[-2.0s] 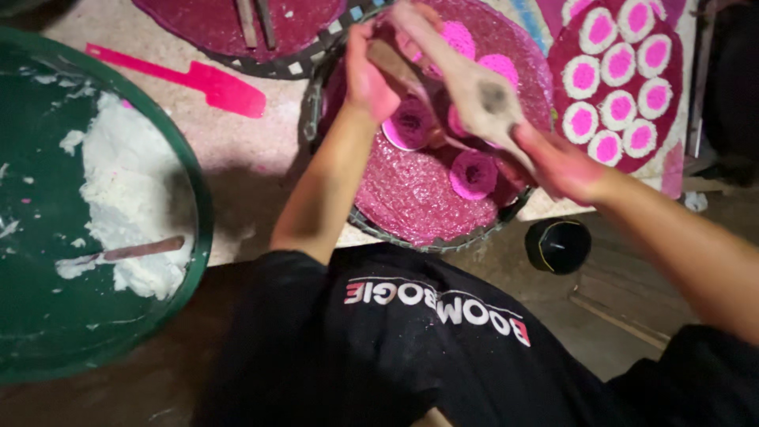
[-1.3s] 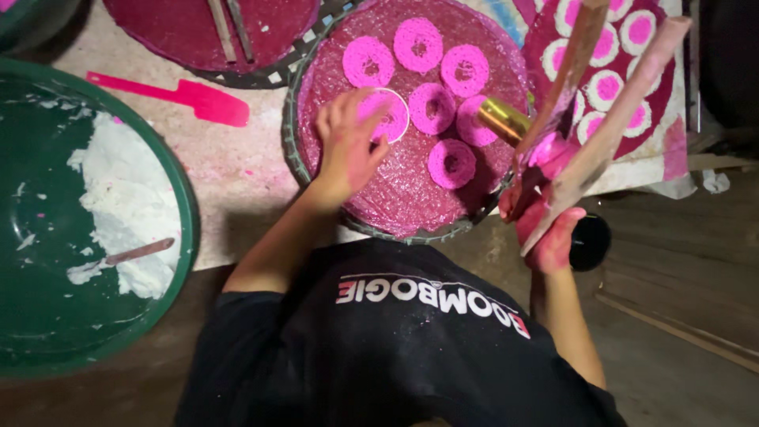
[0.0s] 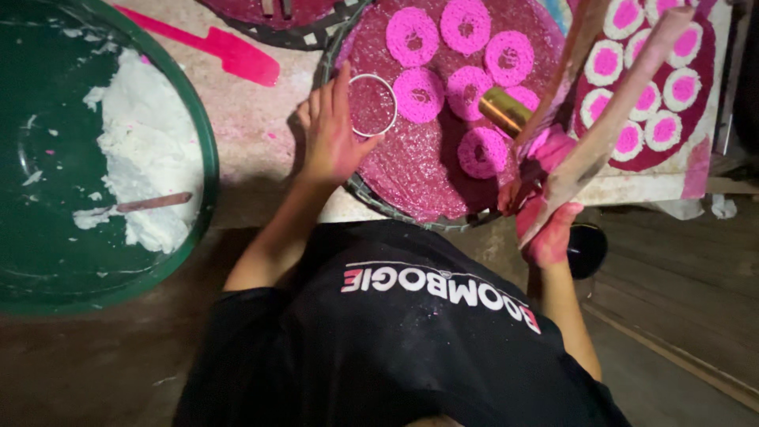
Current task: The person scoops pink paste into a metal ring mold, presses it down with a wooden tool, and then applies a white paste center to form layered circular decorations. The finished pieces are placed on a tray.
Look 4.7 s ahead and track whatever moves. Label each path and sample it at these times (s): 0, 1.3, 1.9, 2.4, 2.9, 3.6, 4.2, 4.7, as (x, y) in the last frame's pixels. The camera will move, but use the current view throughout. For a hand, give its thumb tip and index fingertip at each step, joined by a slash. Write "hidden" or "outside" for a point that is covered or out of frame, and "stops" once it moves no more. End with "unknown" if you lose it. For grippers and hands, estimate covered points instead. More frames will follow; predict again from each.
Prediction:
wooden press with brass barrel for pink paste: (569, 136) (467, 121) (463, 108) (445, 116) (584, 116) outside outside outside
wooden press with brass barrel for white paste: (276, 9) (276, 9) (276, 9) (276, 9) (276, 9) (276, 9) outside outside
thin ring mold: (368, 106) (433, 140) (433, 140) (433, 140) (431, 141) (300, 158) (298, 164) (234, 136)
left hand: (384, 142)/(341, 62) (360, 36)/(400, 63) (368, 37)/(393, 64) (356, 40)/(371, 61) (421, 177)/(446, 95) (316, 185)/(281, 106) (313, 186)/(284, 124) (318, 85)/(259, 25)
right hand: (589, 210)/(526, 176) (518, 137)/(508, 182) (500, 130)/(504, 142) (482, 135)/(492, 167) (643, 155)/(576, 162) (505, 27)/(505, 17) outside outside

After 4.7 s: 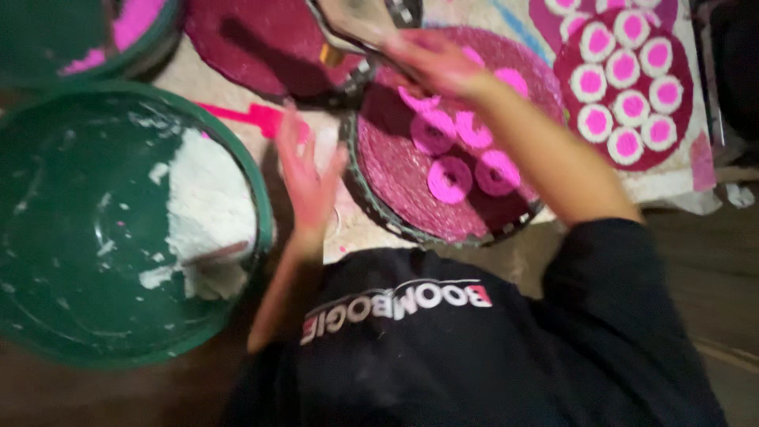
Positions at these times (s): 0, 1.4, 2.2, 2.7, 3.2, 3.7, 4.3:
wooden press with brass barrel for white paste: (353, 26) (454, 78) (535, 74) (415, 361) (103, 380) outside outside
left hand: (344, 154)/(291, 114) (394, 72)/(410, 77) (412, 130)/(409, 74) (415, 370)/(418, 358) (127, 403)/(143, 361) outside outside
right hand: (392, 49)/(391, 63) (499, 92)/(498, 117) (552, 110)/(533, 112) (493, 382)/(481, 302) (225, 404)/(232, 361) (60, 247)/(34, 231) (73, 226)/(62, 218)

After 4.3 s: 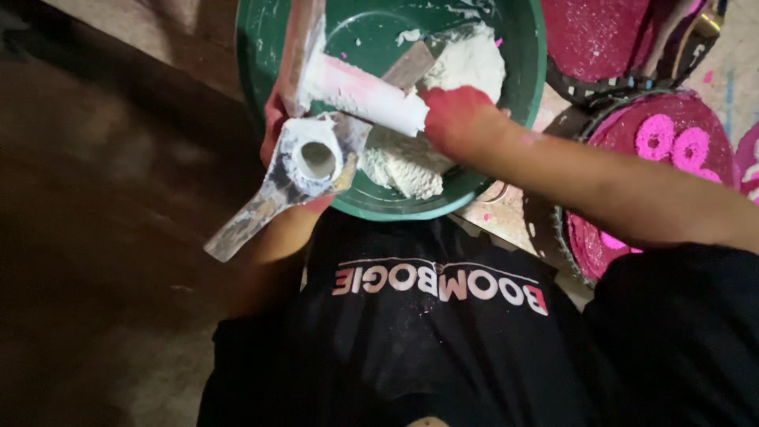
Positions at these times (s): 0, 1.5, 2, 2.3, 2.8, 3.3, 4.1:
wooden press with brass barrel for white paste: (314, 130) (485, 127) (534, 136) (533, 114) (535, 130) (558, 105) (573, 41)
wooden-handled knife: hidden (579, 143) (605, 195) (626, 199) (587, 196) (615, 161) (625, 124)
left hand: (341, 125)/(289, 80) (491, 152)/(514, 64) (541, 136)/(550, 70) (543, 146)/(592, 89) (536, 151)/(580, 87) (597, 86)/(571, 42) (578, 79)/outside
right hand: (437, 129)/(431, 114) (616, 173)/(607, 155) (688, 256)/(676, 217) (679, 263)/(673, 230) (626, 220)/(620, 194) (650, 203)/(651, 183) (604, 184)/(616, 143)

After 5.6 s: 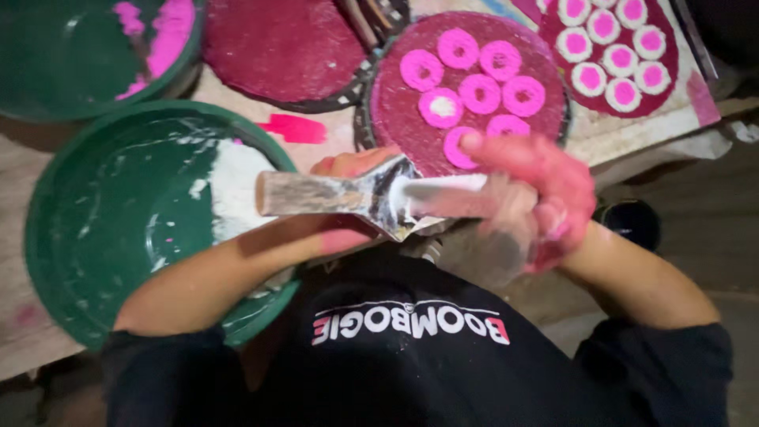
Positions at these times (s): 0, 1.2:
wooden press with brass barrel for white paste: (409, 198) (515, 105)
left hand: (395, 220)/(393, 189) (384, 67)/(424, 66)
right hand: (519, 205)/(482, 142) (572, 106)/(554, 147)

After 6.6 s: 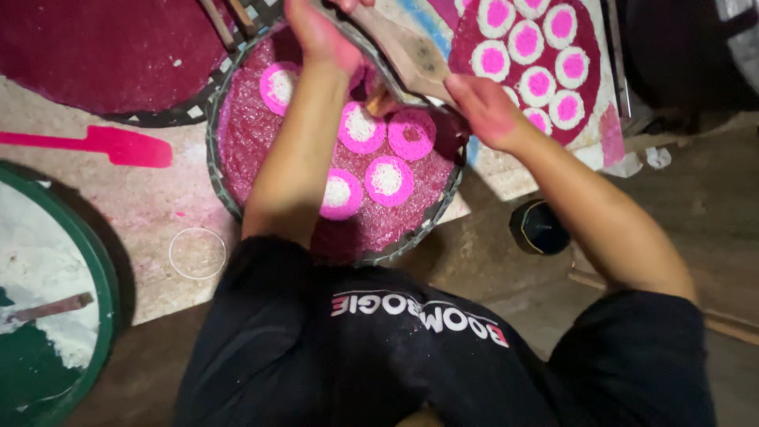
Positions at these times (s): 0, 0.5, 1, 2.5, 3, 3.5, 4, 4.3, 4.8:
wooden press with brass barrel for white paste: (406, 62) (432, 87) (333, 80) (111, 71) stops
round maroon mat with pink paste rings: (350, 140) (350, 140) (350, 140) (350, 140) (342, 140) (374, 80) outside outside outside
round woven tray with maroon lining: (338, 142) (338, 142) (338, 142) (338, 142) (338, 142) (338, 142) (338, 142) (338, 142) (314, 147)
right hand: (446, 76)/(446, 107) (471, 111)/(474, 120) (387, 108)/(392, 125) (412, 96)/(421, 77) (423, 83)/(430, 75) (490, 5)/(493, 7) outside outside (431, 138)/(425, 124)

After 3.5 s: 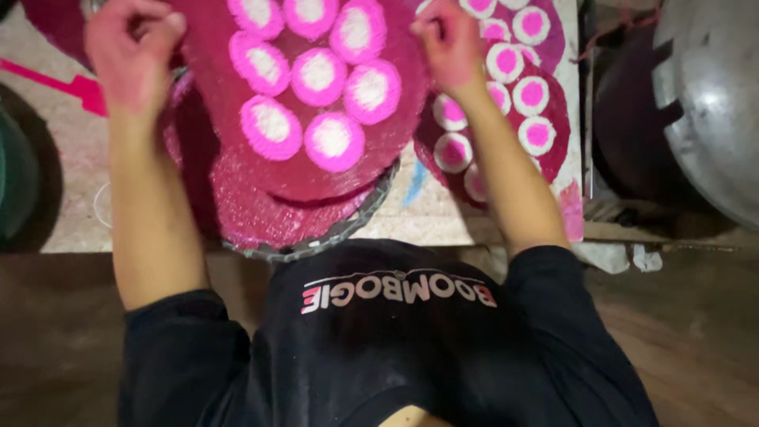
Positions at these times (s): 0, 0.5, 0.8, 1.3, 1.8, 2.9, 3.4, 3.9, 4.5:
wooden press with brass barrel for pink paste: (207, 9) (207, 9) (207, 9) hidden hidden outside (199, 28) (156, 131) outside
thin ring mold: (109, 205) (109, 205) (109, 205) (109, 205) (109, 205) (42, 183) (134, 151) (97, 154) (97, 154)
round maroon mat with pink paste rings: (308, 77) outside (390, 1) stops
round woven tray with maroon lining: (279, 166) (279, 166) (279, 166) (242, 129) (226, 145) (71, 125) stops
left hand: (177, 36)/(174, 28) outside outside (191, 212)/(193, 203) (209, 222)/(218, 202) (42, 213)/(37, 209) (119, 178)/(117, 171) (48, 183)/(29, 133) outside
right hand: (418, 23)/(421, 25) outside outside (370, 150)/(375, 138) (346, 182)/(364, 152) outside (166, 71)/(169, 66) (143, 187)/(151, 172) outside

